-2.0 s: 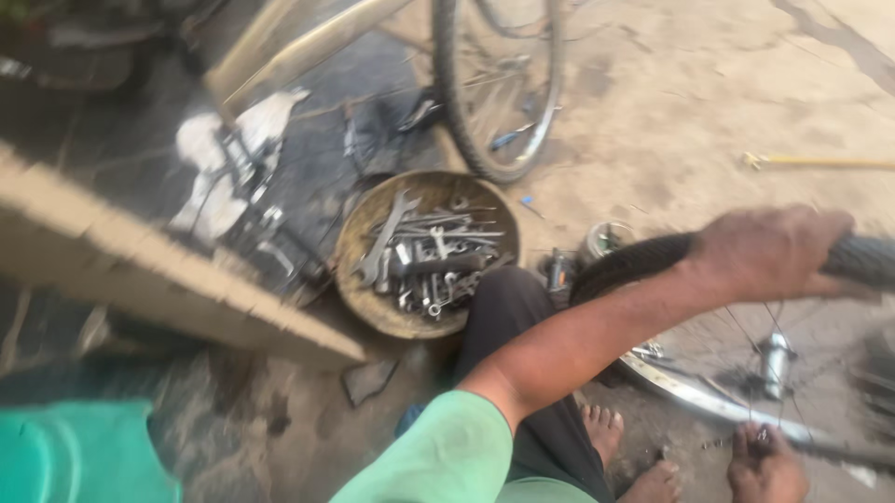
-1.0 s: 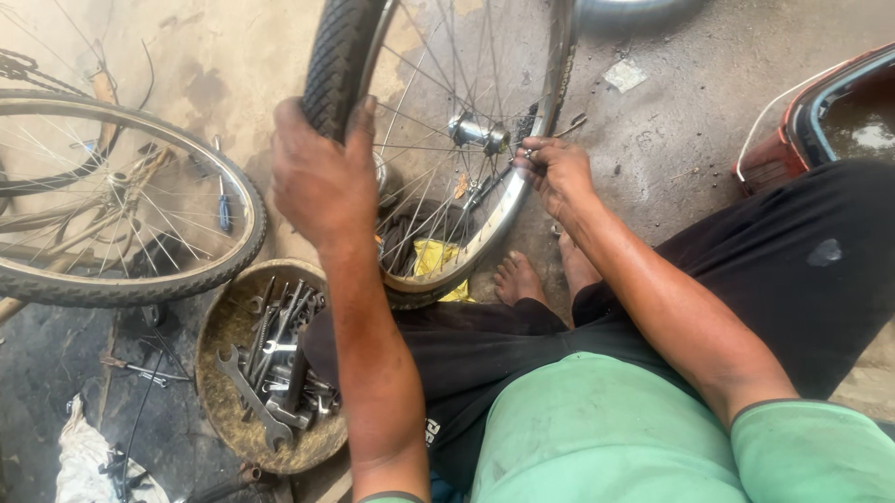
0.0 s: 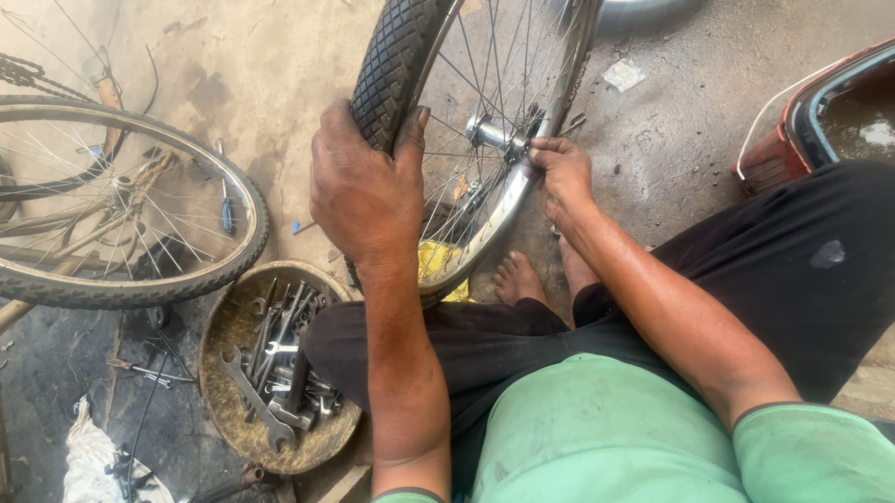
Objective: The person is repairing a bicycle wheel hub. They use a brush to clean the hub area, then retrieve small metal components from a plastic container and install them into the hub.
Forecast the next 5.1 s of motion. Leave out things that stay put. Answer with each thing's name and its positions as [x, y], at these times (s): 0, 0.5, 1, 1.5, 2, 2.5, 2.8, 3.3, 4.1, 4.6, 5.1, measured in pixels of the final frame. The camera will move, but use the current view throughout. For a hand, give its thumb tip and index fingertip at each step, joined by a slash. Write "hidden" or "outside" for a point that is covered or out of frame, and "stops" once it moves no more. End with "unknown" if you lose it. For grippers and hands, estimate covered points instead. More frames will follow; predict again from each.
bicycle wheel with black tire and silver hub: [482, 134] [482, 133] [487, 134] [493, 132] [504, 129] [531, 104] [533, 103] [526, 102] [492, 113] [511, 106] [515, 105]
left hand: [423, 116]/[345, 108] [426, 116]/[346, 107] [423, 117]/[345, 106] [439, 129]/[340, 91] [394, 223]/[360, 207] [454, 10]/[390, 2] [464, 8]/outside [467, 16]/[397, 2] [365, 179]/[336, 168] [440, 18]/[369, 18] [456, 25]/[380, 27]
right hand: [535, 150]/[536, 142] [533, 151]/[538, 140] [531, 158]/[536, 140] [547, 164]/[543, 152] [560, 149]/[558, 143] [552, 147]/[553, 141] [557, 137]/[560, 132] [568, 144]/[567, 130] [556, 147]/[555, 141] [550, 141]/[550, 137] [547, 133]/[553, 130]

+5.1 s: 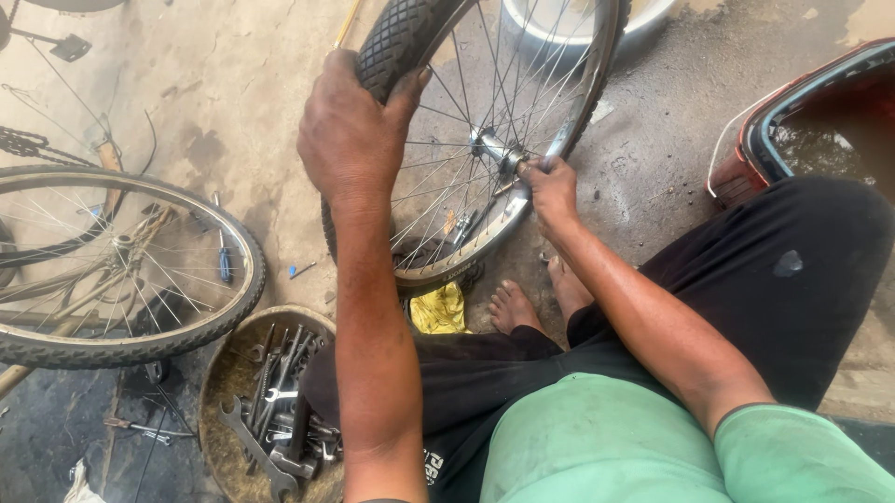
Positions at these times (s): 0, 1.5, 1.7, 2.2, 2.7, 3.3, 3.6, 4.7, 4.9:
bicycle wheel with black tire and silver hub: [484, 144] [464, 150] [466, 150] [475, 152] [478, 137] [453, 166] [461, 157] [471, 158] [472, 161]
left hand: [427, 79]/[361, 83] [399, 89]/[338, 92] [413, 82]/[351, 89] [437, 84]/[372, 91] [381, 188]/[326, 158] [405, 92]/[346, 86] [412, 60]/[351, 62] [446, 57]/[384, 59] [448, 65]/[388, 66]
right hand: [522, 166]/[527, 164] [526, 169]/[526, 165] [517, 172]/[519, 171] [520, 169]/[521, 169] [541, 163]/[537, 157] [531, 172]/[530, 163] [520, 182]/[518, 175] [523, 172]/[517, 172] [539, 180]/[531, 172]

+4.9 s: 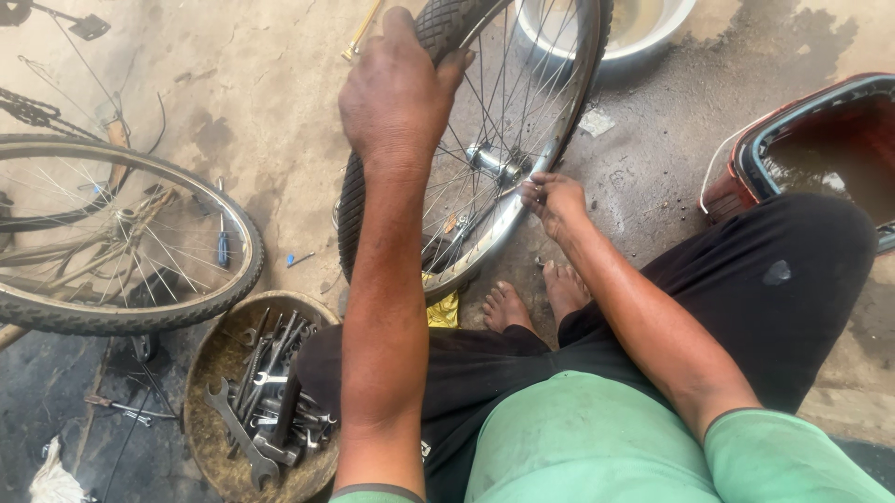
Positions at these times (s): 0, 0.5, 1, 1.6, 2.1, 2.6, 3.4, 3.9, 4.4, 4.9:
bicycle wheel with black tire and silver hub: [482, 156] [473, 159] [492, 149] [499, 138] [498, 141] [497, 147] [490, 147] [489, 143] [481, 135] [481, 132]
left hand: [466, 60]/[407, 56] [387, 240]/[347, 230] [424, 111]/[373, 97] [443, 87]/[384, 77] [448, 88]/[388, 81] [450, 89]/[390, 82] [446, 90]/[385, 85] [430, 68]/[378, 63] [399, 47]/[356, 45] [385, 62]/[345, 65]
right hand: [543, 185]/[535, 177] [546, 172]/[545, 169] [530, 178]/[529, 171] [530, 178]/[527, 169] [528, 174]/[527, 170] [525, 172]/[527, 171] [544, 181]/[537, 171] [539, 181]/[534, 171] [539, 187]/[535, 176] [530, 182]/[528, 176]

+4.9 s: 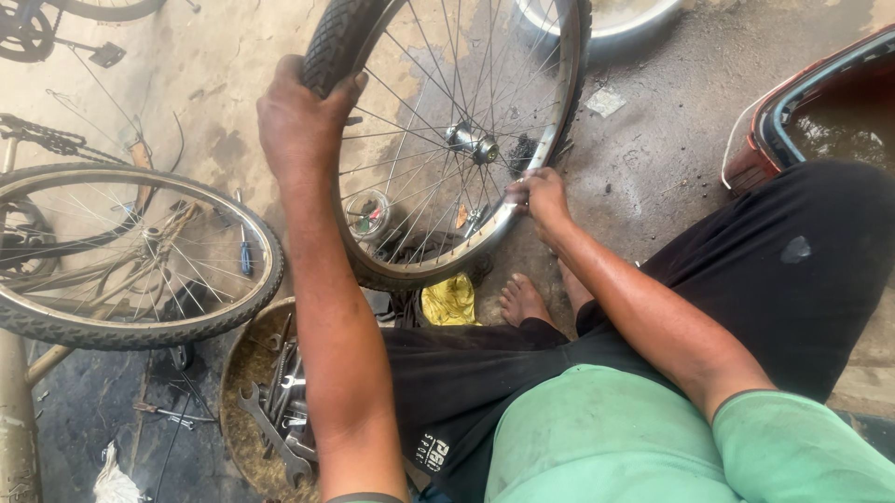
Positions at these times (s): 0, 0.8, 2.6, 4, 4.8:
bicycle wheel with black tire and silver hub: [461, 137] [471, 143] [439, 186] [435, 176] [444, 179]
left hand: [359, 79]/[321, 85] [389, 87]/[343, 90] [397, 78]/[377, 58] [400, 101]/[356, 67] [414, 94]/[367, 63]
right hand: [527, 179]/[526, 173] [512, 160]/[513, 155] [525, 167]/[518, 156] [573, 155]/[571, 150] [516, 179]/[514, 169]

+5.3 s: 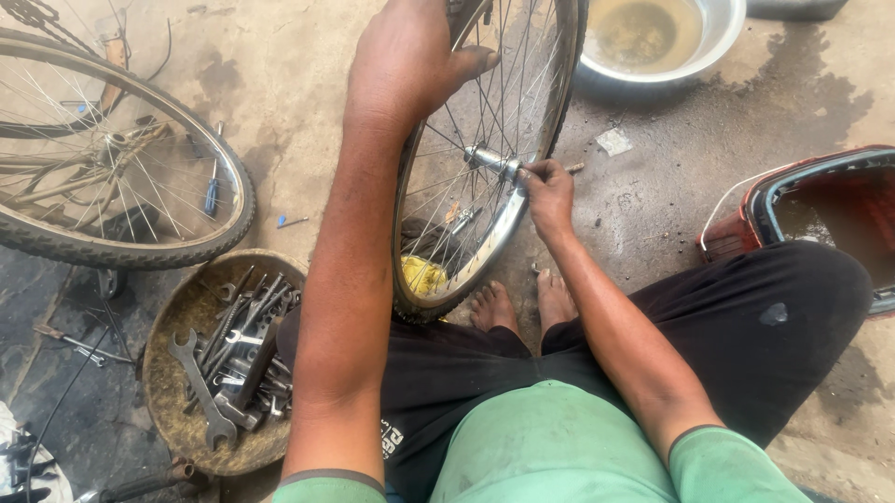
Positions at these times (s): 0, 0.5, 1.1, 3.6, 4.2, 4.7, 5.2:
bicycle wheel with black tire and silver hub: [488, 158] [485, 156] [460, 130] [611, 194] [610, 198] [578, 169] [532, 183]
clear plastic jar of small parts: [350, 205] [350, 205] [350, 205] [369, 196] [345, 198] [317, 200] [202, 315]
small red and white box: hidden hidden [340, 207] hidden hidden [320, 201] [235, 347]
left hand: [488, 60]/[451, 13] [488, 63]/[440, 9] outside [403, 224]/[381, 197] [405, 242]/[385, 228] [333, 224]/[316, 227] [245, 391]/[173, 376]
right hand: [523, 174]/[525, 170] [535, 157]/[519, 161] [614, 126]/[550, 101] [624, 197]/[634, 164] [633, 211]/[633, 173] [587, 187]/[587, 152] [539, 194]/[536, 151]

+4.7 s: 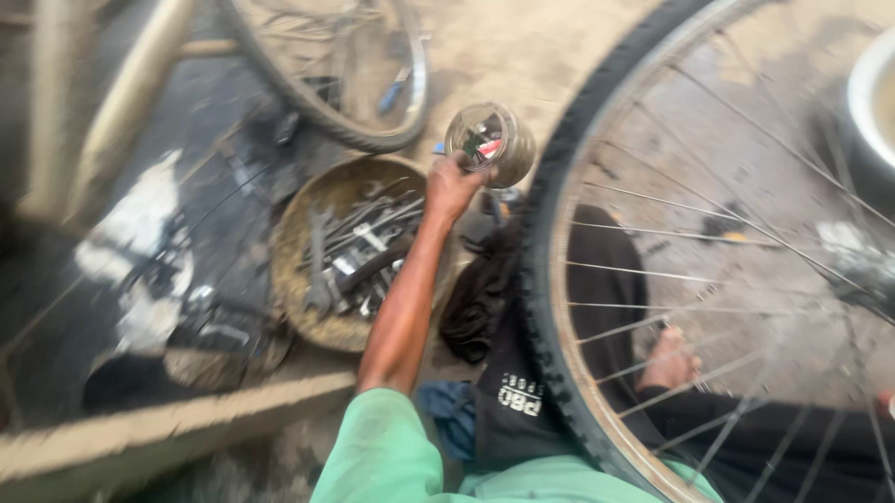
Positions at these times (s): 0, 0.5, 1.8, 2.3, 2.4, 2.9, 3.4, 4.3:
bicycle wheel with black tire and silver hub: [839, 265] [783, 253] [798, 256] stops
clear plastic jar of small parts: [489, 145] [443, 211] [687, 347] [684, 356] [686, 360] [664, 347] [710, 382] [682, 381]
small red and white box: [489, 148] [443, 258] [741, 413] hidden hidden hidden hidden hidden
left hand: [493, 176]/[473, 170] [436, 305]/[389, 256] [670, 443]/[667, 349] [657, 456]/[655, 368] [653, 458]/[654, 369] [603, 439]/[605, 306] [662, 484]/[682, 385] [632, 466]/[626, 335]
right hand: [843, 290]/[860, 253] [787, 269]/[809, 224] [724, 411]/[733, 385] unknown

